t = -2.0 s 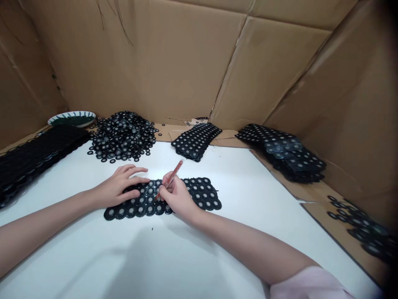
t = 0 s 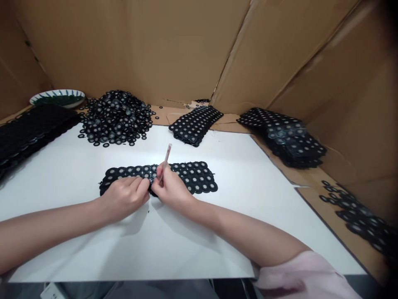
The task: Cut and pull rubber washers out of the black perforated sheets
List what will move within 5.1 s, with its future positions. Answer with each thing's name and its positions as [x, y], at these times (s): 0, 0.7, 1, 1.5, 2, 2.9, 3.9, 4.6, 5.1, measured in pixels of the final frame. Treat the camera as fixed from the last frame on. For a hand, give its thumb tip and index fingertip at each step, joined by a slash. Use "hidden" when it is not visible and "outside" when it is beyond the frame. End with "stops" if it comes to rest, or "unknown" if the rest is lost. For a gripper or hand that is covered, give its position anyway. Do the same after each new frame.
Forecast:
red craft knife: [165, 164] [169, 161] [169, 162] [171, 159] [165, 158] [173, 176] [170, 179] [175, 177] [182, 167]
left hand: [144, 186]/[138, 196] [136, 187]/[141, 183] [139, 187]/[138, 185] [146, 182]/[148, 183] [144, 181]/[140, 186] [145, 168]/[145, 169] [144, 165]/[146, 168] [145, 176]/[140, 176] [139, 173]/[140, 169]
right hand: [157, 181]/[158, 176] [157, 172]/[161, 169] [157, 172]/[161, 169] [157, 170]/[161, 167] [156, 173]/[157, 169] [158, 172]/[164, 175] [153, 167]/[158, 174] [155, 174]/[162, 183] [161, 162]/[158, 170]

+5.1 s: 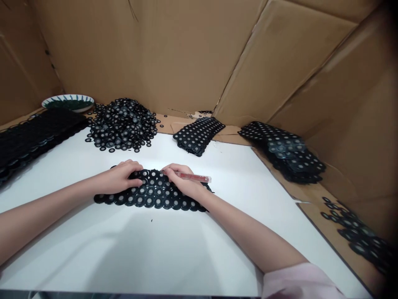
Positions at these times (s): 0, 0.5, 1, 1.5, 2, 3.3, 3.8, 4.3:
red craft knife: [187, 176] [175, 182] [182, 179] [178, 192] [156, 192] [195, 146] [373, 231] [375, 194]
left hand: [144, 180]/[144, 177] [154, 175]/[154, 177] [148, 177]/[152, 175] [147, 175]/[152, 167] [147, 175]/[152, 167] [152, 180]/[155, 166] [150, 178]/[156, 168] [147, 178]/[156, 166]
right hand: [165, 171]/[162, 179] [160, 174]/[166, 182] [162, 173]/[167, 182] [172, 174]/[164, 167] [158, 177]/[153, 173] [205, 148]/[200, 146] [384, 232]/outside [289, 164]/[261, 177]

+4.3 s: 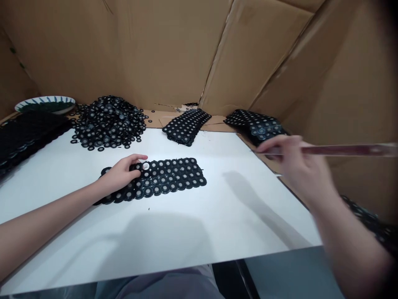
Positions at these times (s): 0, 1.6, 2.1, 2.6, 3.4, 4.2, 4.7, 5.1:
red craft knife: [326, 150] [178, 173] [175, 183] [172, 184] [176, 179] [182, 170] [182, 171] [181, 173]
left hand: [141, 171]/[148, 159] [146, 169]/[144, 172] [144, 183]/[143, 179] [144, 181]/[148, 167] [140, 178]/[150, 180] [137, 177]/[147, 180] [138, 176]/[147, 179] [135, 174]/[149, 178]
right hand: [264, 137]/[243, 153] [164, 176]/[164, 172] [162, 180]/[161, 179] [157, 179]/[159, 177] [161, 178]/[163, 175] [166, 174]/[171, 170] [167, 172]/[173, 169] [165, 174]/[172, 172]

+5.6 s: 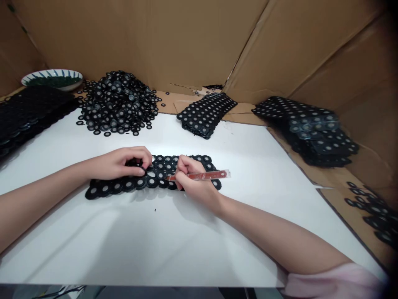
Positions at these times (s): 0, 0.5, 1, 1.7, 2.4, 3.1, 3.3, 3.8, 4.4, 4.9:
red craft knife: [199, 175] [199, 173] [208, 159] [204, 167] [197, 175] [186, 184] [186, 179] [194, 177] [190, 180] [191, 181]
left hand: [145, 173]/[144, 173] [153, 173]/[159, 169] [159, 179]/[165, 175] [159, 178]/[161, 176] [154, 177]/[162, 175] stops
right hand: [178, 174]/[187, 173] [181, 172]/[190, 170] [192, 151]/[195, 152] [184, 163]/[187, 159] [179, 175]/[182, 171] [171, 173]/[172, 173] [171, 169]/[175, 168] [176, 175]/[178, 170] [175, 175]/[174, 172] [173, 178]/[173, 174]

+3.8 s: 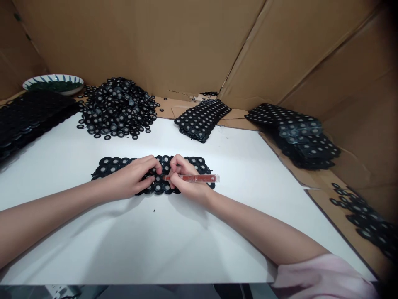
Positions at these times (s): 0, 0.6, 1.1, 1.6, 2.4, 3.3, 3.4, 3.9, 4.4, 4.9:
red craft knife: [191, 178] [188, 180] [189, 182] [189, 182] [193, 196] [341, 197] [339, 201] [306, 173] [191, 163] [190, 165]
small strip of black rubber washers: hidden hidden hidden hidden hidden [341, 179] [339, 187] [333, 193] [327, 198] [327, 198]
left hand: [152, 177]/[159, 176] [152, 177]/[159, 177] [152, 176]/[159, 176] [153, 176]/[162, 179] [152, 185]/[162, 174] [149, 165]/[155, 157] [145, 164]/[155, 157] [150, 156]/[154, 158] [157, 157]/[157, 160] [156, 157]/[157, 160]
right hand: [174, 176]/[176, 172] [173, 176]/[172, 173] [171, 179]/[172, 175] [172, 178]/[172, 176] [170, 180]/[167, 186] [324, 179]/[329, 183] [321, 187]/[333, 191] [291, 172]/[301, 165] [175, 159]/[178, 155] [176, 164]/[177, 162]

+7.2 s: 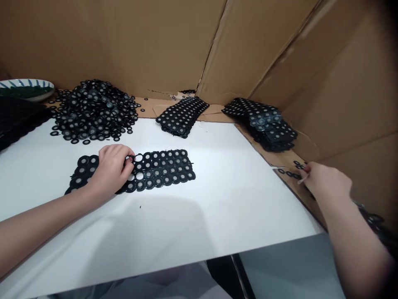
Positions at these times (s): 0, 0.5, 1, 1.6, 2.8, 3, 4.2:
black perforated rubber sheet: [136, 172] [136, 173] [136, 173] [145, 170] [150, 164] stops
red craft knife: [305, 179] [287, 167] [160, 155] [170, 158] stops
left hand: [129, 160]/[134, 161] [130, 161]/[135, 162] [123, 154]/[134, 156] [131, 161]/[140, 153] [133, 173]/[135, 172] [132, 172]/[127, 174] [132, 172]/[139, 166]
right hand: [297, 169]/[305, 174] [269, 152]/[273, 159] [144, 151]/[148, 155] [155, 152]/[161, 156] [160, 150]/[164, 153] stops

